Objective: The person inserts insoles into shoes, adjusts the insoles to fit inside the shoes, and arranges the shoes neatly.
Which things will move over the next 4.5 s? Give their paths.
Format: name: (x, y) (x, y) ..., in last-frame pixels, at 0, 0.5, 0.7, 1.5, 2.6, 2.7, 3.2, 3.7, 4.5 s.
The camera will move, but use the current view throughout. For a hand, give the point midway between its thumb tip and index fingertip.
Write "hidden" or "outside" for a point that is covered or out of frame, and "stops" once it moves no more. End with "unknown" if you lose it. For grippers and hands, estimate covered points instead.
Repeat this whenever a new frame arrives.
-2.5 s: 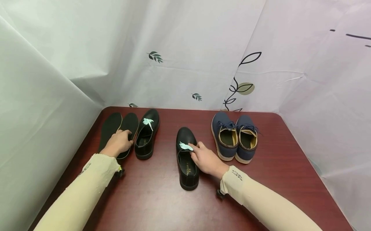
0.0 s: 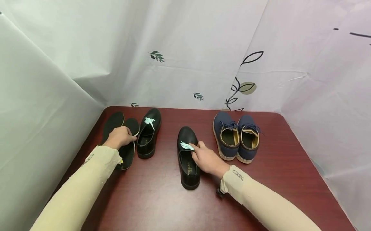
black insole with blue underside: (128, 143) (127, 145) (126, 148) (126, 151) (164, 175) (167, 179) (176, 182) (178, 178) (182, 174)
left hand: (127, 140) (123, 143) (121, 145) (120, 145) (162, 167) (166, 170) (176, 175) (177, 171) (188, 165)

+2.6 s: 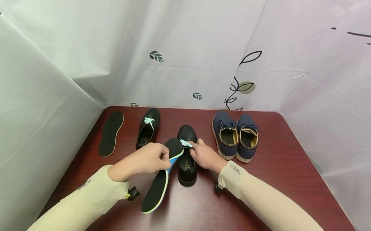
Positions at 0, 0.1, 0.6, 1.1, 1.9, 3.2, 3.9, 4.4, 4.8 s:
black insole with blue underside: (163, 175) (166, 178) (175, 181) (178, 177) (181, 173) (184, 170) (185, 171) (188, 167) (190, 162)
left hand: (162, 167) (166, 169) (176, 174) (176, 170) (187, 164) (189, 163) (183, 167) (190, 165) (186, 170)

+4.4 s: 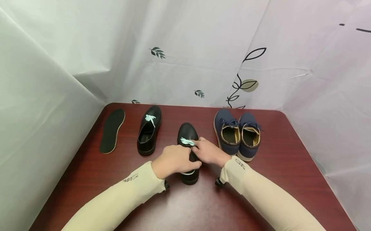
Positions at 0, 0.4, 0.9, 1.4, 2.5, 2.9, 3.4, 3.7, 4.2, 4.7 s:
black insole with blue underside: (189, 166) (191, 161) hidden hidden (187, 158) (187, 157) (187, 158) (187, 158) (187, 158) (188, 161)
left hand: (191, 164) (187, 168) (188, 162) (192, 167) (189, 180) (187, 181) (189, 181) (190, 168) (169, 148) (176, 155)
right hand: (186, 145) (187, 144) (187, 144) (187, 145) (187, 145) (187, 144) (187, 145) (188, 145) (181, 171) (182, 183)

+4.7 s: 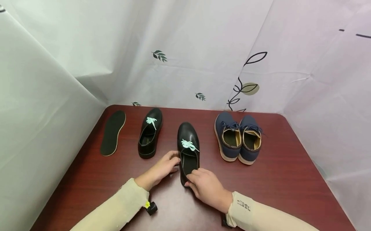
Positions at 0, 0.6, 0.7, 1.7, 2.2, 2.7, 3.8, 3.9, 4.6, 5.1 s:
black leather shoe with mint laces: (188, 153) (184, 142) (182, 135) (172, 132) stops
black leather shoe with mint laces: (150, 133) (150, 133) (150, 133) (150, 133) (150, 133) (150, 133) (150, 133) (150, 133) (150, 132) (142, 131)
black insole with blue underside: (190, 164) (186, 156) (183, 150) (170, 137) (169, 138) (169, 138) hidden hidden (169, 139) (169, 139)
left hand: (177, 157) (171, 145) (169, 139) (164, 136) (160, 143) (159, 146) (138, 137) (131, 133) (129, 136) (129, 131)
right hand: (183, 186) (179, 176) (175, 169) (165, 155) (161, 153) (162, 152) (152, 146) (147, 147) (138, 152) (139, 163)

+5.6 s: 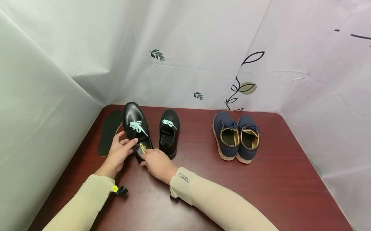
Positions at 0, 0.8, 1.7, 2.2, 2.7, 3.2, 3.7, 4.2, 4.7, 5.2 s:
black leather shoe with mint laces: (137, 133) (142, 127) (186, 136) (196, 153) (195, 156) stops
left hand: (125, 134) (129, 135) (172, 140) (186, 152) (185, 156) (184, 156) (183, 155) stops
right hand: (138, 165) (146, 169) (183, 182) (193, 190) (190, 188) (192, 153) (193, 149) (195, 148) (194, 146) (194, 145)

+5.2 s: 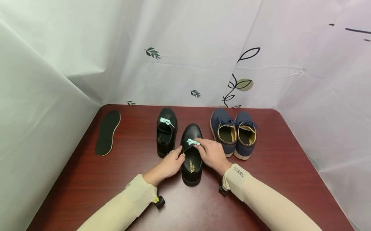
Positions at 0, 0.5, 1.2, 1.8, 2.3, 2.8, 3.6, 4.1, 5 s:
black insole with blue underside: (108, 133) (108, 133) (108, 133) (108, 135) (108, 140) (109, 140) (110, 148) (118, 154) (153, 180)
left hand: (180, 151) (176, 165) (117, 137) (111, 146) (109, 135) (111, 132) (110, 141) (115, 148) (154, 169)

